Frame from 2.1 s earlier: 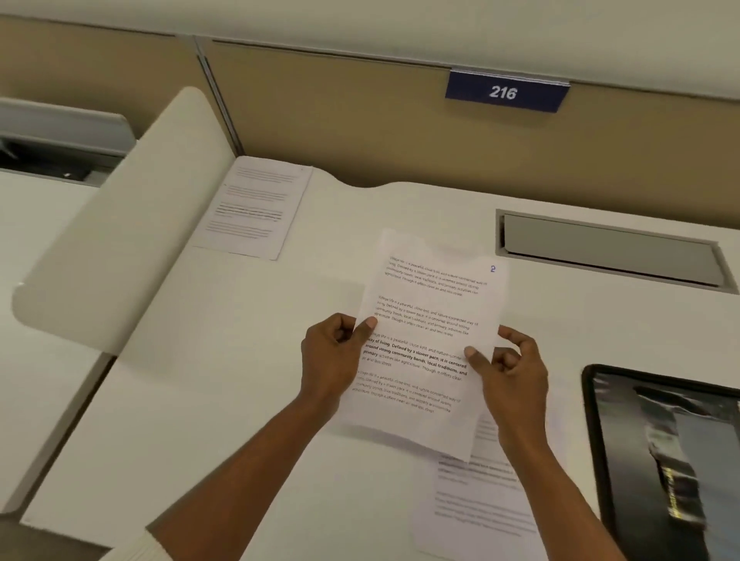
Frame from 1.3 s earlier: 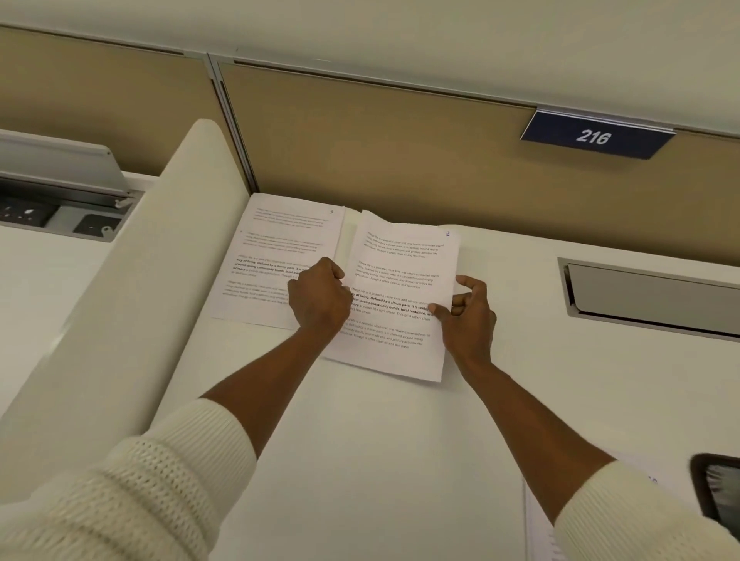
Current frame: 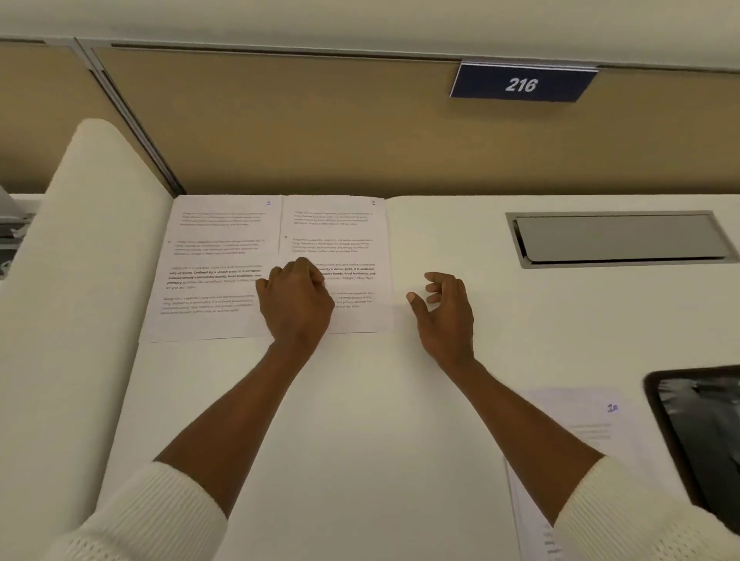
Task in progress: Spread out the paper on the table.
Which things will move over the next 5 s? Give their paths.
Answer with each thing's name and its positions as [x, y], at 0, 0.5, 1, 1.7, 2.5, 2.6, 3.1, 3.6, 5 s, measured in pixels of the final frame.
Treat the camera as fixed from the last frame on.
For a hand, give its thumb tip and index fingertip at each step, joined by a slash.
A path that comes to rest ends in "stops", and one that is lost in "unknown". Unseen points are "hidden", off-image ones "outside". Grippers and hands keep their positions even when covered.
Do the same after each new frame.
printed sheet numbered 3: hidden hidden hidden [659, 444] [650, 478] [661, 483] [728, 509] outside [470, 289]
stack of printed sheets, 10 on top: [584, 463] [584, 463] [584, 463] [569, 507] [560, 510] [563, 510] [558, 507] [561, 477] [561, 477]
left hand: [306, 290]/[315, 285] [539, 458]/[528, 466] [636, 490]/[623, 501] [661, 456]/[629, 489] [629, 466]/[639, 490] [628, 465]/[645, 494] [635, 465]/[643, 493] [661, 449]/[645, 496] [419, 288]/[424, 291]
right hand: [412, 295]/[427, 277] [585, 473]/[605, 450] [635, 474]/[653, 456] [643, 496]/[647, 476] [656, 468]/[667, 469] [668, 469]/[678, 471] outside outside [517, 289]/[535, 271]

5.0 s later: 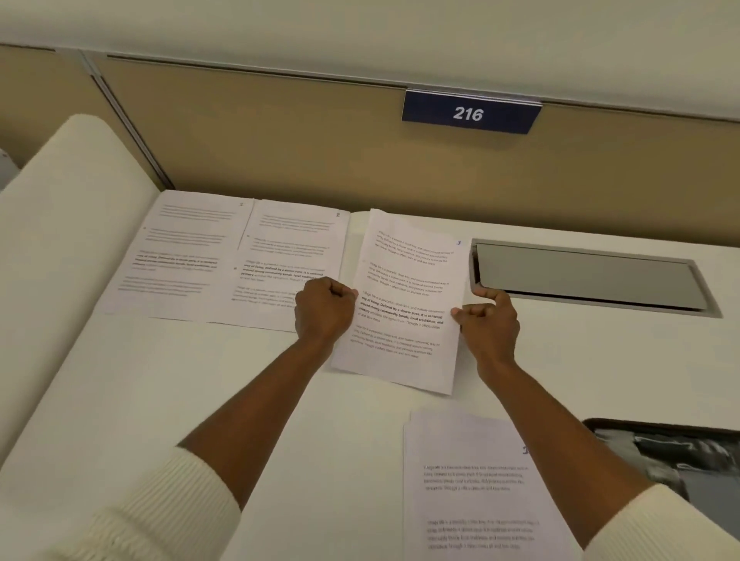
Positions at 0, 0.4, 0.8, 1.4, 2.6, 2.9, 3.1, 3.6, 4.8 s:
printed sheet numbered 3: [402, 303] [396, 280] stops
stack of printed sheets, 10 on top: [486, 503] [486, 503] [486, 503] [486, 503] [472, 553] [470, 550] [470, 549] [475, 556] [450, 543]
left hand: [350, 294]/[353, 297] [346, 275]/[340, 280] [341, 273]/[332, 269] [411, 333]/[398, 346] [518, 497]/[515, 527] [517, 496]/[510, 525] [524, 496]/[514, 524] [578, 502]/[523, 533] [526, 508]/[518, 505]
right hand: [452, 310]/[473, 294] [441, 282]/[456, 269] [439, 282]/[452, 269] [493, 342]/[501, 331] [542, 538]/[554, 515] [568, 542]/[572, 517] [566, 549]/[581, 523] [549, 554]/[581, 524] [546, 547]/[566, 531]

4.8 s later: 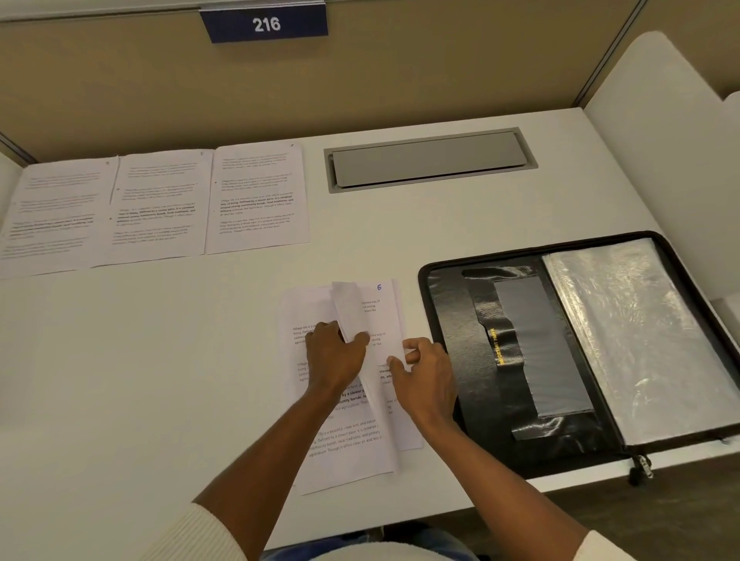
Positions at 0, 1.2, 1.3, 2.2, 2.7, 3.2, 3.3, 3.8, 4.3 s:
printed sheet numbered 4: hidden hidden [378, 298] [381, 328] [387, 323] [396, 362] [403, 367] [461, 324] [494, 284]
stack of printed sheets, 10 on top: [341, 387] [345, 384] [345, 385] [344, 382] [346, 382] [343, 383] [344, 384] [346, 382] [359, 373]
left hand: [366, 331]/[362, 332] [373, 325]/[358, 349] [372, 326]/[360, 344] [376, 340]/[365, 350] [391, 327]/[367, 357] [382, 340]/[373, 350] [382, 338]/[374, 350] [400, 330]/[386, 350] [401, 310]/[383, 350]
right hand: [389, 356]/[406, 343] [383, 357]/[397, 338] [387, 355]/[397, 333] [387, 359]/[405, 340] [389, 358]/[404, 342] [407, 362]/[416, 352] [417, 358]/[426, 354] [516, 304]/[520, 301] [554, 266]/[562, 260]

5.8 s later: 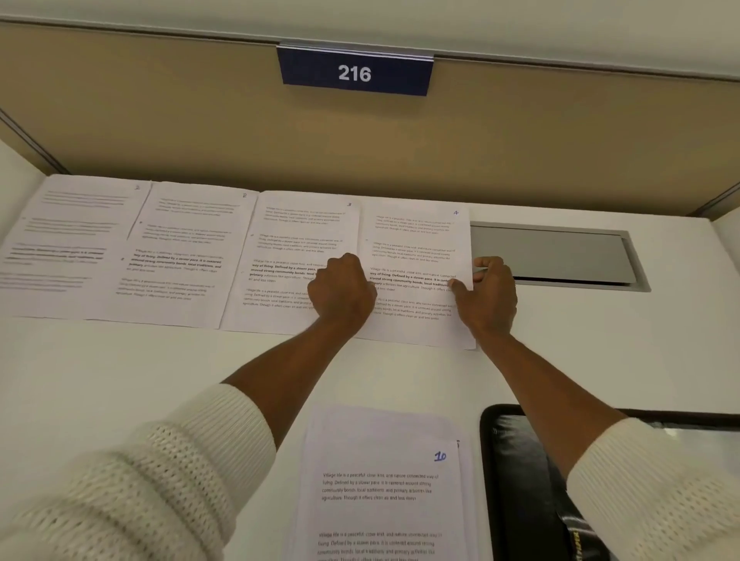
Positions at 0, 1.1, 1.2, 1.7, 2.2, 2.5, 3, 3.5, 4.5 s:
printed sheet numbered 5: hidden hidden hidden hidden outside outside outside outside [678, 509]
stack of printed sheets, 10 on top: [382, 497] outside [381, 560] [381, 552] [379, 557] [374, 553] [372, 545] [377, 553] [371, 537]
left hand: [368, 280]/[349, 274] [442, 448]/[421, 467] [450, 475]/[427, 491] [453, 481]/[421, 489] [454, 482]/[423, 524] [421, 483]/[417, 494] [405, 489]/[408, 498] [399, 485]/[404, 498] [473, 481]/[415, 486]
right hand: [451, 280]/[476, 267] [472, 495]/[472, 480] [466, 511]/[468, 492] [428, 532]/[435, 514] [432, 550]/[463, 514] [460, 548]/[465, 524] [438, 523]/[461, 521] [488, 528]/[498, 526] outside

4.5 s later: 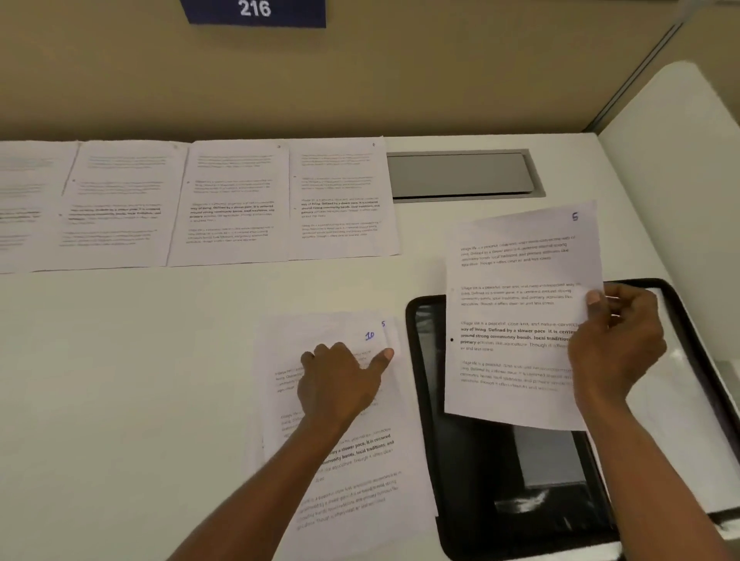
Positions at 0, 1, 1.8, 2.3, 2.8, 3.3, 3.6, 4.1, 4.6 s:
printed sheet numbered 5: [523, 318] [479, 195] [446, 194] [438, 193] stops
printed sheet numbered 6: hidden hidden [381, 344] [381, 344] [381, 344] [381, 344] [391, 382] [422, 388] [496, 374]
left hand: [392, 345]/[352, 365] [429, 208]/[417, 210] [400, 205]/[390, 198] [402, 220]/[396, 236] [383, 376]/[364, 381] [376, 395]/[350, 384] [371, 399]/[339, 381] [362, 409]/[330, 385] [385, 390]/[357, 375]
right hand: [596, 294]/[603, 293] [507, 180]/[516, 177] [475, 180]/[488, 170] [482, 202]/[497, 187] [421, 341]/[418, 331] [393, 373]/[402, 349] [394, 375]/[401, 370] [465, 349]/[469, 352] [572, 331]/[582, 332]

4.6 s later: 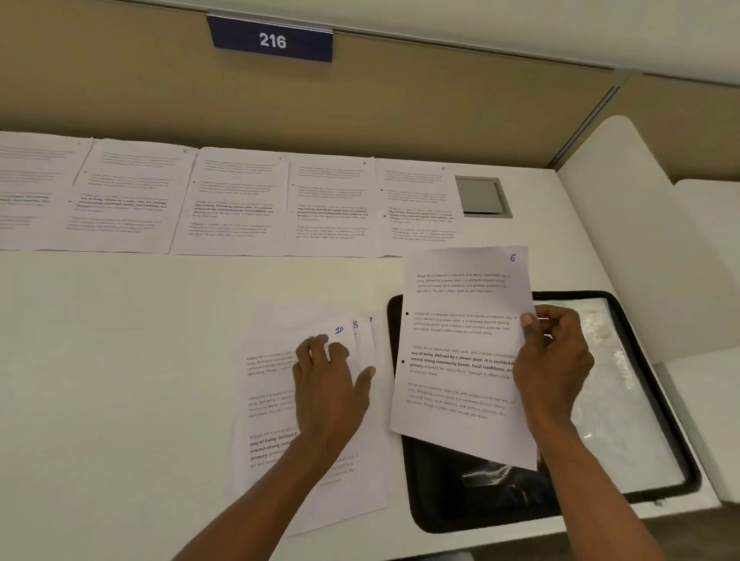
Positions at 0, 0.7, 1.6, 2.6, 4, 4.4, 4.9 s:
printed sheet numbered 6: [465, 355] [507, 297] [507, 214] stops
printed sheet numbered 7: [375, 364] [375, 364] [375, 364] [375, 364] [375, 364] [367, 377] [373, 377]
left hand: [367, 371]/[342, 357] [479, 272]/[476, 286] [478, 209]/[465, 205] [478, 212]/[472, 208] [333, 394]/[311, 385] [336, 395]/[306, 381] [373, 362]/[315, 350]
right hand: [526, 315]/[534, 316] [553, 294]/[559, 291] [534, 216]/[547, 210] [537, 225]/[557, 212] [380, 379]/[389, 361] [378, 369]/[378, 370] [387, 368]/[384, 372]

